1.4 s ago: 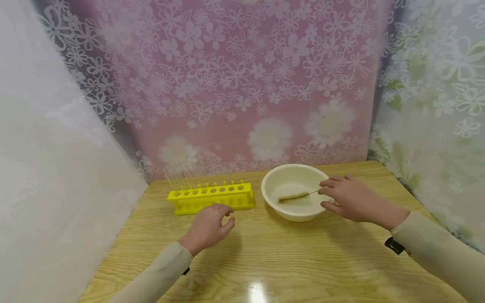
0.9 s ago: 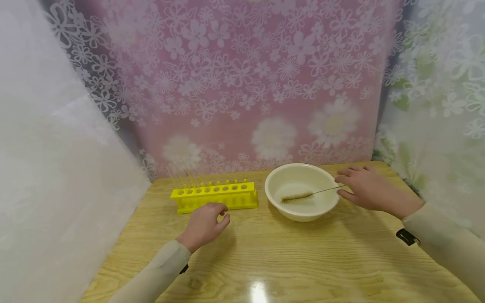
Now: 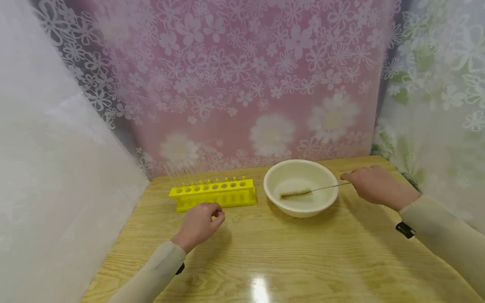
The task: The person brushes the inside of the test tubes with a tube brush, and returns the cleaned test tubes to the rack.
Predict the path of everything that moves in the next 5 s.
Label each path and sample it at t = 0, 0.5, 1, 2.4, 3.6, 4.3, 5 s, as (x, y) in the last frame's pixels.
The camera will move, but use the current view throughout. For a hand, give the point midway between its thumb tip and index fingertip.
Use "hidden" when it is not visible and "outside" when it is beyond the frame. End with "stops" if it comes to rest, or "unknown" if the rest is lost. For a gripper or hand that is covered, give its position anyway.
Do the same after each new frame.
wire tube brush with tan bristles: (315, 190) (311, 191) (311, 189) (312, 188) (315, 184) (316, 182) (322, 179)
clear glass test tube: (204, 182) (204, 182) (204, 182) (202, 180) (203, 167) (209, 165) (237, 178)
left hand: (229, 215) (226, 212) (212, 194) (210, 181) (210, 166) (220, 163) (248, 178)
right hand: (351, 183) (343, 192) (342, 194) (347, 193) (350, 192) (353, 188) (361, 179)

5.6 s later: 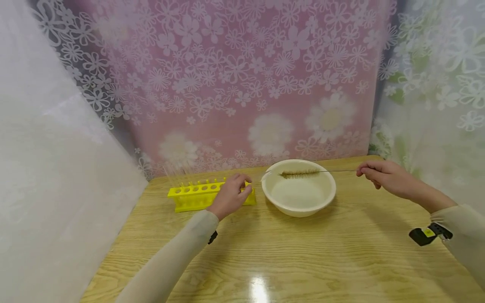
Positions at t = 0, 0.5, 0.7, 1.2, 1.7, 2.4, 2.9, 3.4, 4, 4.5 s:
wire tube brush with tan bristles: (323, 172) (324, 170) (324, 172) (321, 177) (319, 177) (317, 180) (305, 182) (290, 185) (271, 189) (269, 189)
clear glass test tube: (245, 183) (243, 186) (243, 186) (245, 187) (246, 188) (248, 189) (255, 188) (259, 187) stops
left hand: (258, 184) (260, 188) (259, 189) (262, 189) (263, 190) (264, 191) (271, 191) (274, 191) (280, 195) (279, 193)
right hand: (364, 170) (366, 169) (365, 170) (362, 173) (359, 175) (357, 178) (343, 180) (328, 183) (311, 189) (306, 189)

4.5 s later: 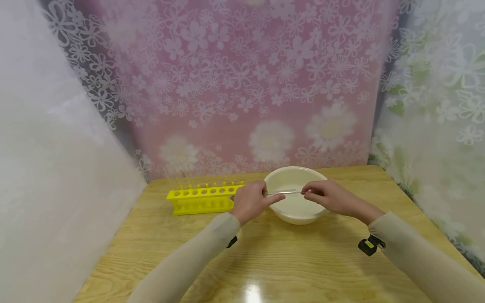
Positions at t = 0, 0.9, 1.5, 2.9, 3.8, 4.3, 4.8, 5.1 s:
right hand: (307, 196) (315, 196) (310, 195) (313, 203) (311, 196) (311, 198) (308, 198) (311, 196)

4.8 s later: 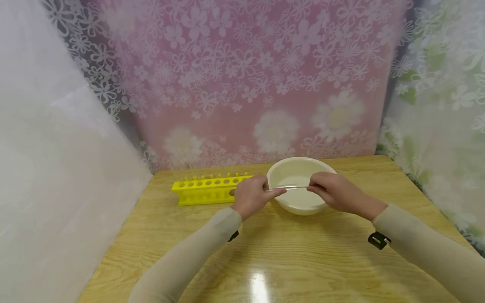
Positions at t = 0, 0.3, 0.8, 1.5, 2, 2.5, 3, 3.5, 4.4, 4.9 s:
right hand: (313, 191) (316, 189) (313, 188) (311, 190) (315, 187) (312, 186) (319, 183) (315, 192) (310, 185) (314, 187)

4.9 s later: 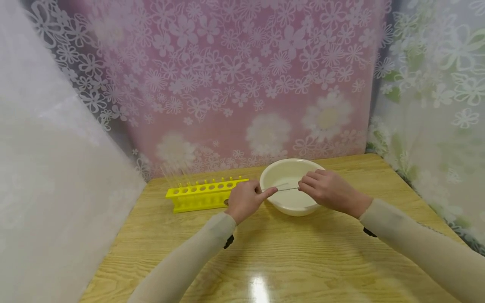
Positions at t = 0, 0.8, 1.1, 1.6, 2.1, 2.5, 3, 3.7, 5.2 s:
wire tube brush with tan bristles: (265, 194) (264, 193) (264, 192) (265, 193) (265, 195) (266, 197) (270, 197) (303, 188) (262, 195)
clear glass test tube: (256, 193) (256, 194) (256, 193) (256, 193) (257, 196) (257, 197) (257, 197) (241, 196) (253, 196)
left hand: (274, 195) (273, 196) (273, 195) (273, 197) (274, 199) (275, 200) (275, 200) (257, 199) (271, 198)
right hand: (305, 187) (306, 189) (304, 188) (306, 192) (304, 201) (306, 198) (310, 198) (343, 187) (301, 194)

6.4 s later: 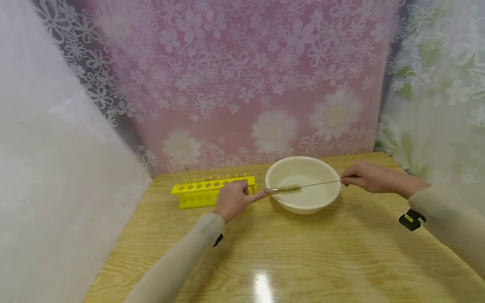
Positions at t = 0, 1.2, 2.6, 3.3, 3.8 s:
wire tube brush with tan bristles: (306, 186) (264, 191) (299, 184) (264, 194) (267, 193)
clear glass test tube: (245, 194) (255, 193) (243, 194) (255, 195) (254, 195)
left hand: (260, 196) (272, 195) (259, 196) (273, 197) (271, 198)
right hand: (344, 184) (303, 190) (338, 182) (306, 194) (308, 193)

